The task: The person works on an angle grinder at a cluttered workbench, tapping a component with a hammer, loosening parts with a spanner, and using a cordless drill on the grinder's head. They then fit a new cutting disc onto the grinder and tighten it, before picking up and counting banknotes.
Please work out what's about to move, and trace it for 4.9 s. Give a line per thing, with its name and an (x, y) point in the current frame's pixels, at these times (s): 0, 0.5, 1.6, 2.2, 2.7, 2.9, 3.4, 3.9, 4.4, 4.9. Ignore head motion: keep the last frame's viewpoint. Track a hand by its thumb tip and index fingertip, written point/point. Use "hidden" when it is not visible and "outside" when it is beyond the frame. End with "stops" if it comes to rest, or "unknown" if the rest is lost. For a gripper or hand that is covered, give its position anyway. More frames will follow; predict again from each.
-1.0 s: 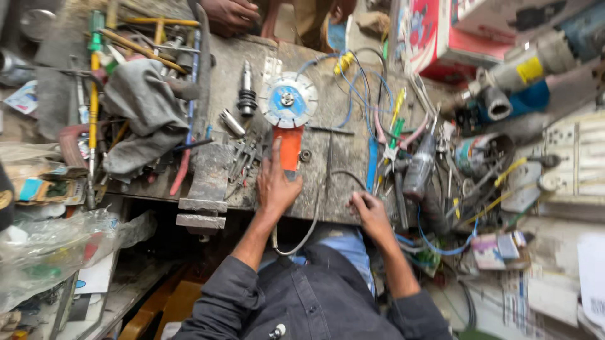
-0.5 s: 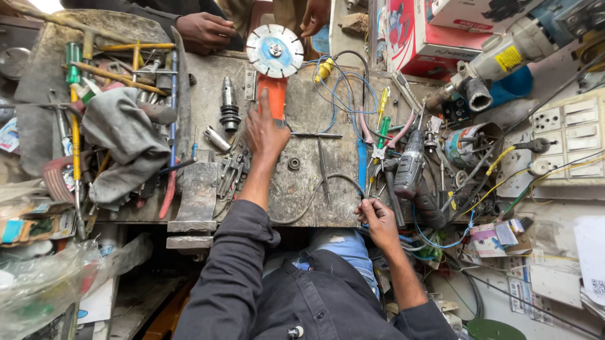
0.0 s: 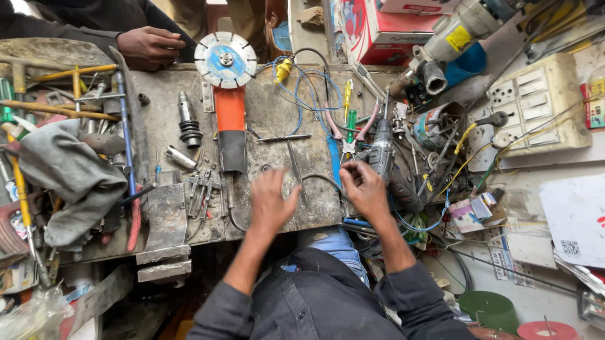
pink-handled pliers: (349, 137) (349, 128) (399, 146) stops
steel drill bit: (285, 138) (285, 138) (296, 133) (315, 169) (320, 177) stops
thin blue wire: (307, 96) (307, 96) (307, 96) (312, 100) (303, 115) (304, 105) (317, 87) (311, 56) (295, 86) (291, 103)
grey cordless drill: (382, 153) (382, 153) (382, 153) (382, 153) (382, 153) (382, 153) (382, 153) (384, 161) (379, 165) (378, 165)
left hand: (299, 188)/(286, 168) (304, 208)/(298, 195) (287, 142)/(285, 138) (313, 182)/(309, 170) (318, 140)/(326, 143) (321, 135)/(329, 143) (340, 108)/(347, 118) (329, 75)/(339, 91) (209, 17)/(223, 10) (200, 107)/(199, 106)
right hand: (343, 172)/(345, 170) (336, 144)/(349, 131) (404, 166)/(409, 157) (346, 141)/(354, 140) (324, 160)/(327, 154) (346, 167)/(359, 149) (377, 205)/(407, 177) (388, 187)/(404, 173) (389, 193)/(402, 178) (394, 196)/(406, 172)

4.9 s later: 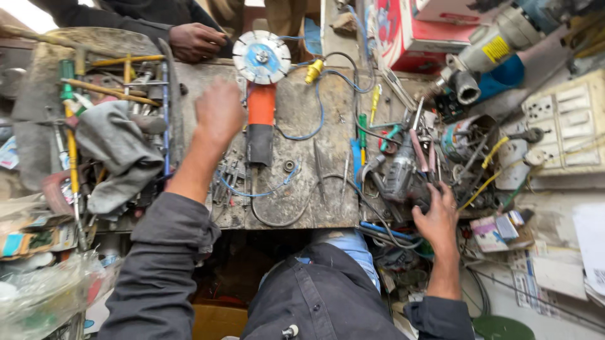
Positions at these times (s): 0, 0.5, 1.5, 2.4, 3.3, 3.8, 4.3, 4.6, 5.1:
thin blue wire: (320, 104) (311, 83) stops
grey cloth rag: (118, 156) (118, 156) (185, 185) (277, 147) (186, 184) (135, 189) (147, 190) stops
folded orange banknotes: hidden hidden hidden hidden (254, 29) (267, 64) (258, 162) (240, 161) (245, 177)
left hand: (233, 101)/(232, 100) (246, 165)/(286, 126) (209, 209)/(205, 215) (271, 126)/(264, 130) (140, 168)/(152, 160) (188, 172)/(162, 147) (255, 172)/(238, 143) (240, 161)/(240, 154) (240, 177)/(229, 150)
right hand: (415, 206)/(429, 183) (399, 177)/(383, 158) (281, 153)/(253, 157) (276, 138)/(257, 128) (246, 197)/(233, 189) (290, 70)/(283, 78) (278, 164)/(274, 153) (248, 270)/(238, 259) (234, 333)/(226, 323)

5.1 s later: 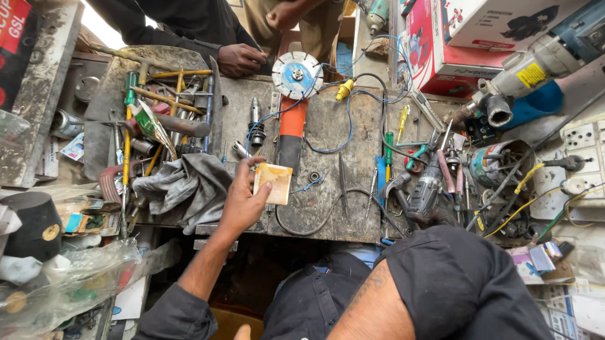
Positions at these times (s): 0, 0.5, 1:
left hand: (267, 184)/(260, 159) (268, 180)/(262, 154) (270, 182)/(276, 180)
right hand: (249, 335)/(243, 323) outside/(243, 326) (306, 319)/(294, 313)

